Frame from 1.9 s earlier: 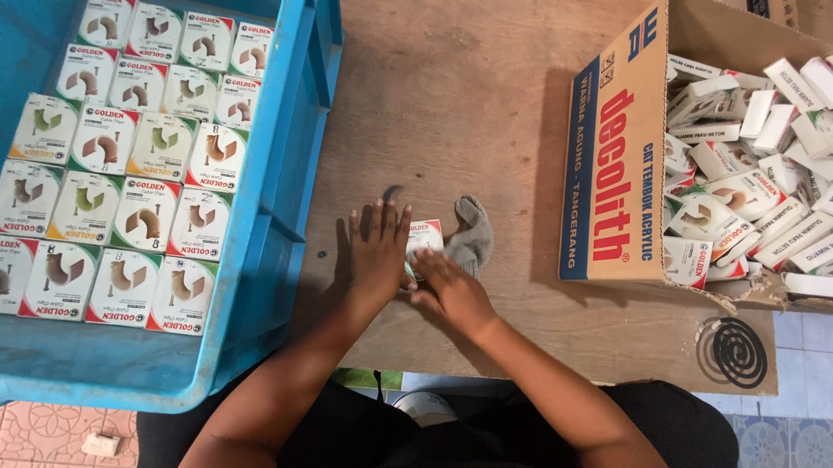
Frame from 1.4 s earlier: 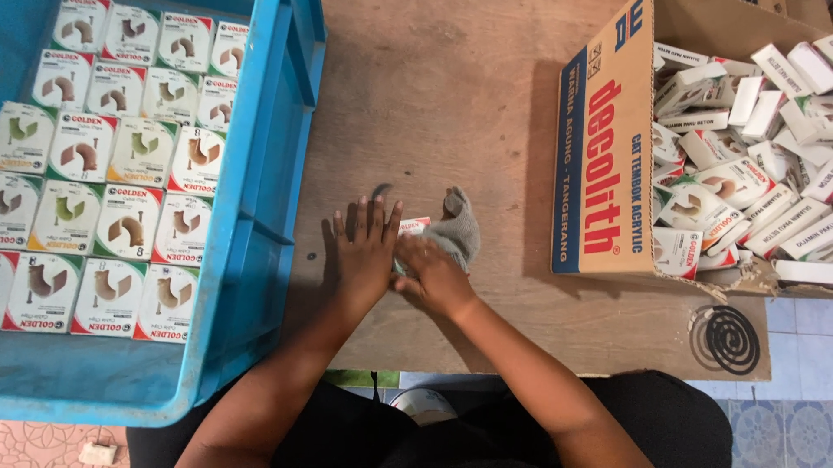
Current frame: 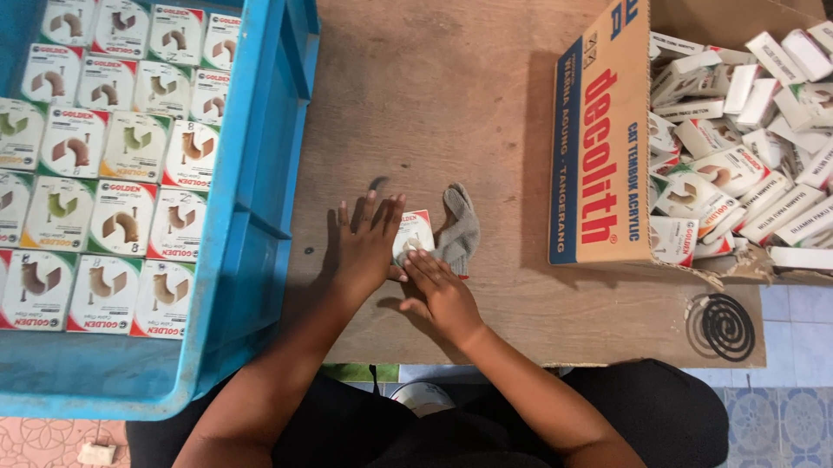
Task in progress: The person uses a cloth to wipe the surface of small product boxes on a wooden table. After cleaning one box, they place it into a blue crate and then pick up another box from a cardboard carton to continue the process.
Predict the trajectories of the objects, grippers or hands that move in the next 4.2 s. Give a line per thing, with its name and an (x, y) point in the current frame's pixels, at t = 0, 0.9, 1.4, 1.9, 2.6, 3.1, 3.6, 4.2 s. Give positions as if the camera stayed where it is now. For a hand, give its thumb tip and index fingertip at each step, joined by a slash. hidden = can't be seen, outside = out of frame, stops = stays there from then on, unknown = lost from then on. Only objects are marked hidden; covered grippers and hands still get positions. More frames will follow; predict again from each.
gray cloth glove: (457, 235) (452, 230) (457, 223) (452, 225) (465, 214) (467, 207) stops
left hand: (405, 280)/(402, 195) (399, 277)/(401, 198) (403, 273)/(397, 196) (401, 275)/(396, 193) (409, 279)/(400, 196) (408, 278)/(401, 209) (405, 286)/(405, 220) (414, 282)/(414, 219)
right hand: (396, 309)/(405, 262) (391, 288)/(393, 249) (389, 272)/(395, 230) (390, 291)/(389, 247) (408, 242)/(412, 205) (410, 288)/(405, 213) (419, 280)/(409, 219) (423, 283)/(419, 221)

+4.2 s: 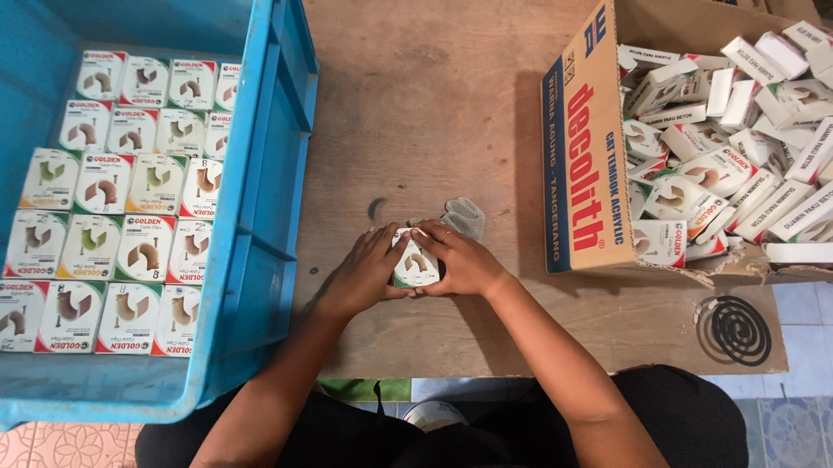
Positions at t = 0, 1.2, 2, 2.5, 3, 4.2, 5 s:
small white Golden cable clip box: (415, 259) (403, 228) (405, 121) (288, 43) (114, 62) (259, 127) (276, 141)
left hand: (411, 295)/(408, 234) (394, 271)/(388, 192) (404, 215)/outside (279, 176)/outside (92, 130)/(70, 8) (224, 123)/(234, 95) (245, 146)/(252, 91)
right hand: (420, 296)/(413, 237) (416, 260)/(399, 188) (449, 187)/outside (307, 61)/outside (88, 80)/outside (260, 101)/(269, 112) (286, 125)/(282, 119)

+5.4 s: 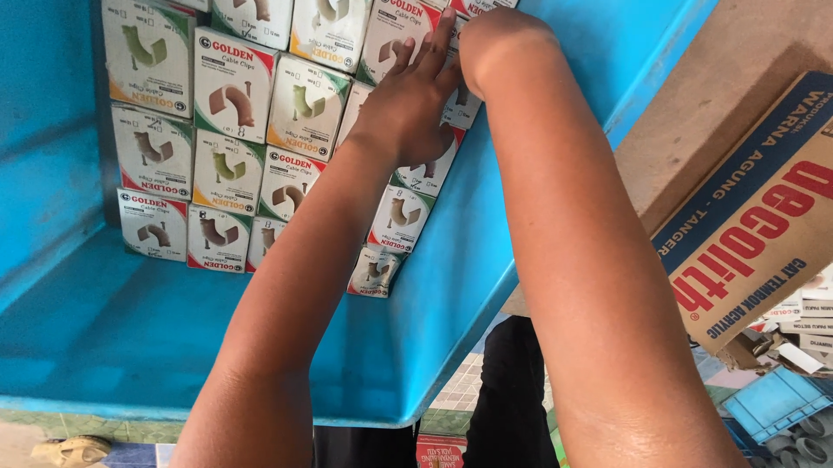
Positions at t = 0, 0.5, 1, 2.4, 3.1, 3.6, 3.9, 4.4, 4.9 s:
small white Golden cable clip box: (459, 96) (455, 82) (457, 68) (457, 68) hidden hidden hidden hidden hidden
left hand: (435, 128)/(472, 46) (433, 135)/(448, 35) (443, 133)/(417, 13) (423, 194)/(353, 83) (400, 196)/(302, 117) (406, 212)/(301, 130) (494, 324)/(438, 305) (563, 356)/(619, 362) (543, 295)/(570, 262)
right hand: (489, 90)/(477, 49) (468, 96)/(479, 46) (446, 115)/outside (420, 177)/(384, 64) (417, 221)/(367, 102) (406, 246)/(364, 130) (500, 388)/(562, 314) (575, 381)/(630, 348) (546, 306)/(580, 263)

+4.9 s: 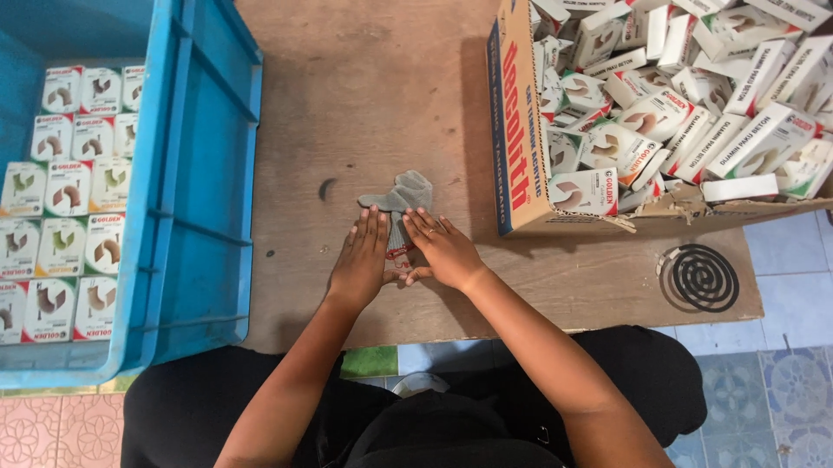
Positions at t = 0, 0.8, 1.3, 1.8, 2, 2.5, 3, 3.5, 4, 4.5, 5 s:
small white Golden cable clip box: hidden hidden hidden hidden hidden (597, 31) (602, 28) (598, 43) (627, 48) (579, 103) (437, 206)
left hand: (404, 279)/(383, 217) (483, 200)/(476, 99) (571, 140)/(586, 39) (593, 82)/(606, 3) (590, 82)/(597, 18) (589, 47)/outside (587, 69)/outside (593, 26)/outside (587, 99)/(619, 2) (547, 158)/(575, 49) (421, 255)/(423, 165)
right hand: (408, 286)/(406, 221) (484, 207)/(502, 125) (595, 142)/(631, 47) (614, 80)/(636, 6) (604, 83)/(613, 19) (600, 36)/(609, 0) (636, 40)/outside (609, 37)/outside (625, 91)/(646, 10) (584, 147)/(595, 56) (448, 240)/(439, 167)

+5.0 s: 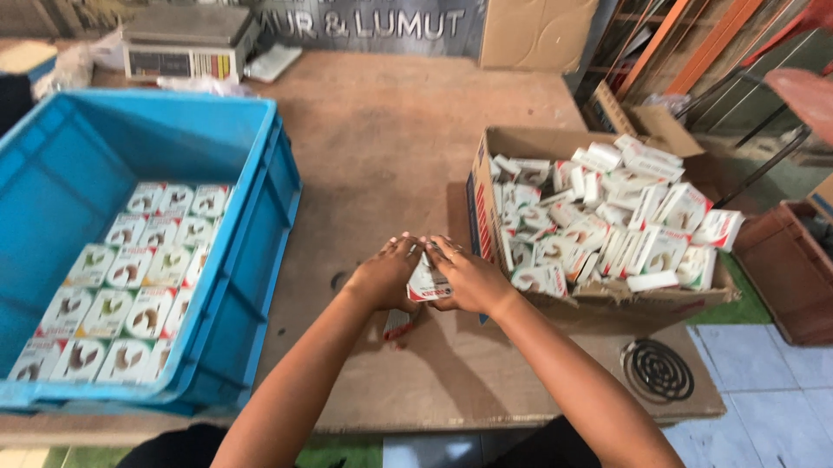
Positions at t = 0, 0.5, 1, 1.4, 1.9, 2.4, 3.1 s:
gray cloth glove: (401, 321) (401, 321) (401, 321) (400, 286) (393, 292) (393, 297) (386, 307)
small white Golden cable clip box: (427, 277) (379, 316) (354, 319) (354, 317) (361, 323) (354, 320) (353, 318)
left hand: (413, 312)/(417, 247) (370, 344)/(374, 286) (346, 347)/(346, 303) (350, 349)/(344, 303) (345, 352)/(348, 305) (358, 351)/(351, 307) (350, 352)/(330, 295)
right hand: (434, 305)/(429, 250) (388, 341)/(379, 291) (358, 349)/(351, 301) (374, 303)/(367, 286) (367, 308)/(351, 301) (338, 338)/(353, 299) (332, 378)/(345, 327)

